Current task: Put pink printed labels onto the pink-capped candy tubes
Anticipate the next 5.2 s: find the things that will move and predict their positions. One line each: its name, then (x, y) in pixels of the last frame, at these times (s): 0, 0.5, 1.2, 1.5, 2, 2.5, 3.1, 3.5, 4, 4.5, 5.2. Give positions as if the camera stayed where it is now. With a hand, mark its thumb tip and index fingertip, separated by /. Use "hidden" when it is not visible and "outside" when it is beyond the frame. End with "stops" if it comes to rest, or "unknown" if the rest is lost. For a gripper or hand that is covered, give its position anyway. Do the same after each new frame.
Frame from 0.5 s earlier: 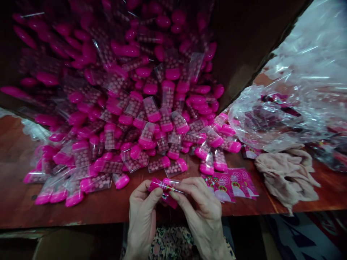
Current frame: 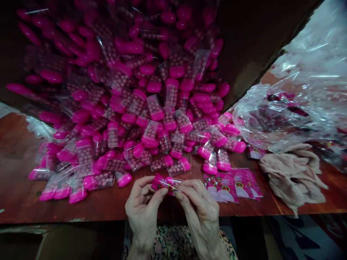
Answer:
pink printed label sleeve: (165, 185) (168, 190) (167, 195) (152, 186) (153, 186) (165, 190) (169, 192) (167, 188) (166, 187) (169, 186) (173, 178)
pink-capped clear candy tube: (178, 186) (177, 186) (177, 186) (176, 185) (189, 194) (193, 202) (195, 203) (195, 199) stops
left hand: (165, 186)/(153, 179) (163, 187)/(160, 190) (161, 190)/(160, 190) (146, 182)/(142, 180) (146, 184)/(143, 182) (159, 187)/(157, 184) (163, 189)/(165, 184) (163, 185)/(156, 175) (181, 187)/(172, 174) (184, 194)/(174, 175) (186, 187)/(188, 185)
right hand: (177, 190)/(172, 189) (191, 191)/(183, 183) (186, 193)/(180, 186) (181, 185)/(176, 179) (184, 195)/(190, 194) (187, 203)/(191, 199) (190, 206)/(192, 198) (189, 204)/(192, 195) (191, 202)/(194, 192) (189, 206)/(193, 195) (189, 202)/(195, 195)

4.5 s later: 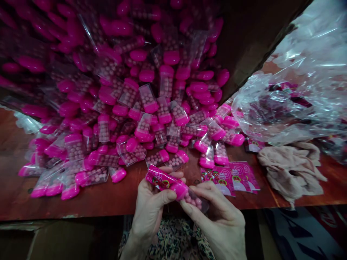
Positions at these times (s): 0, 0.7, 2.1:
pink printed label sleeve: (162, 181) (167, 173) (165, 169)
pink-capped clear candy tube: (188, 196) (188, 193) (180, 191)
left hand: (178, 189)/(169, 169) (180, 181)/(183, 179) (173, 182)/(179, 175)
right hand: (183, 201)/(188, 190) (184, 197)/(189, 190) (176, 200)/(178, 189)

